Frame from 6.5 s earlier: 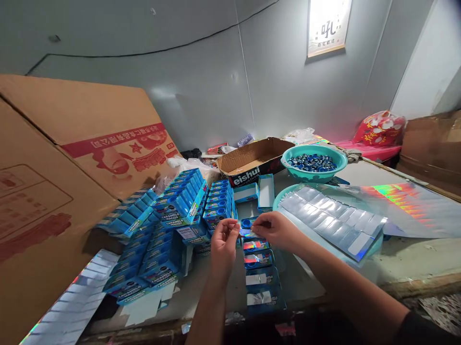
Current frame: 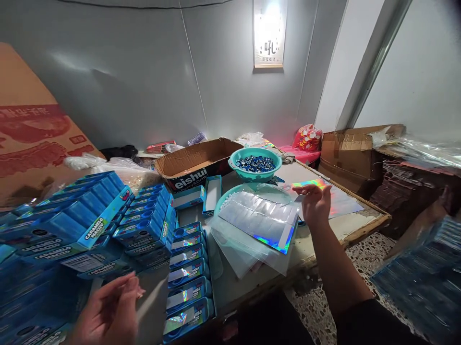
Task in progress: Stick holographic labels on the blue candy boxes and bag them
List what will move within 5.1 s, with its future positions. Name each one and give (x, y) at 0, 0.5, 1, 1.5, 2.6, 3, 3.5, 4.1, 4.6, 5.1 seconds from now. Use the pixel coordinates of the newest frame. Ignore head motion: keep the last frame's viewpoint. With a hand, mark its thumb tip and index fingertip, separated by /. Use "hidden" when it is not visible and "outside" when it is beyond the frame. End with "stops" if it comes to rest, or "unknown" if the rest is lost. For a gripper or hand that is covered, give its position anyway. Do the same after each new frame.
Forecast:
holographic label sheet: (258, 219) (271, 230) (263, 220) (263, 220) (242, 248) stops
holographic label strip: (305, 187) (302, 187) (304, 198) hidden (230, 252) (174, 263) (177, 279) (174, 228) (169, 233) (162, 237)
left hand: (137, 274)/(130, 274) (262, 247)/(264, 231) (279, 262)/(278, 239) (277, 257)/(276, 239) (212, 259)/(211, 264) (150, 276)/(148, 278) (161, 278)/(147, 273) (167, 230)/(163, 229) (151, 232)/(156, 229) (146, 237)/(150, 234)
right hand: (333, 183)/(306, 190) (336, 158)/(308, 178) (359, 165)/(346, 176) (397, 178)/(382, 181) (259, 201)/(235, 211) (189, 251)/(185, 238) (184, 265)/(184, 268) (190, 226)/(180, 225) (186, 217)/(175, 215) (171, 239)/(175, 242)

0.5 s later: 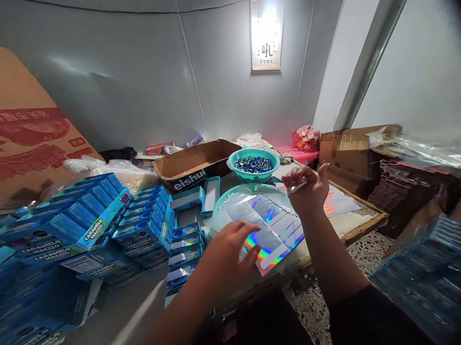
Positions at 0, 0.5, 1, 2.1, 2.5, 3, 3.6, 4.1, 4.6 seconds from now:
holographic label sheet: (268, 230) (260, 221) (260, 220) (235, 246) stops
holographic label strip: (297, 188) (300, 198) hidden (225, 251) (171, 263) (174, 279) (171, 230) (167, 234) (159, 238)
left hand: (258, 247)/(261, 231) (276, 261)/(274, 239) (273, 257)/(272, 239) (208, 258)/(207, 263) (147, 276)/(145, 278) (158, 278)/(144, 274) (165, 231)/(160, 230) (148, 233)/(154, 230) (144, 238)/(148, 235)
right hand: (329, 159)/(302, 179) (352, 165)/(339, 176) (389, 178)/(374, 181) (253, 201)/(230, 211) (185, 250)/(182, 238) (180, 265)/(181, 268) (188, 228)/(178, 226) (183, 219)/(173, 216) (168, 240)/(172, 242)

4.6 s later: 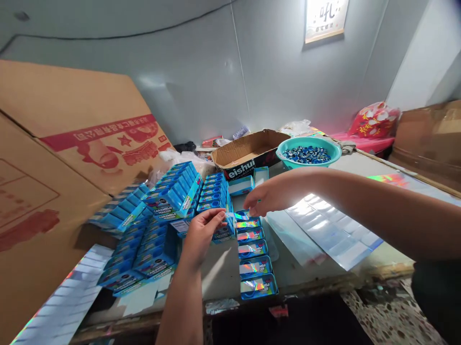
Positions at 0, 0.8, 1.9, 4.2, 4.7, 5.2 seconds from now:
holographic label sheet: (335, 228) (335, 228) (335, 228) (423, 210) (415, 218) (415, 218)
left hand: (227, 212)/(225, 210) (234, 208)/(228, 207) (232, 211)/(231, 215) (225, 246)/(222, 249) unknown
right hand: (250, 216)/(251, 219) (240, 208)/(241, 210) (248, 215)/(249, 210) (387, 216)/(388, 200) (326, 242)/(328, 250) (322, 236)/(325, 244)

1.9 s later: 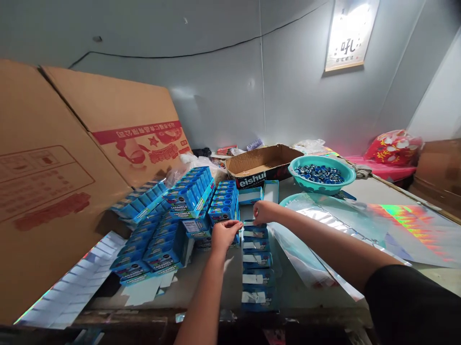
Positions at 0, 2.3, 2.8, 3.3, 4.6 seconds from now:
holographic label sheet: (339, 233) (445, 249) (438, 257) stops
clear plastic bag: hidden (324, 238) (316, 240) (322, 236) outside
left hand: (240, 220)/(239, 223) (229, 253)/(225, 256) unknown
right hand: (255, 225)/(257, 221) (403, 249)/(405, 232) (335, 266)/(337, 275) (331, 259)/(333, 267) outside

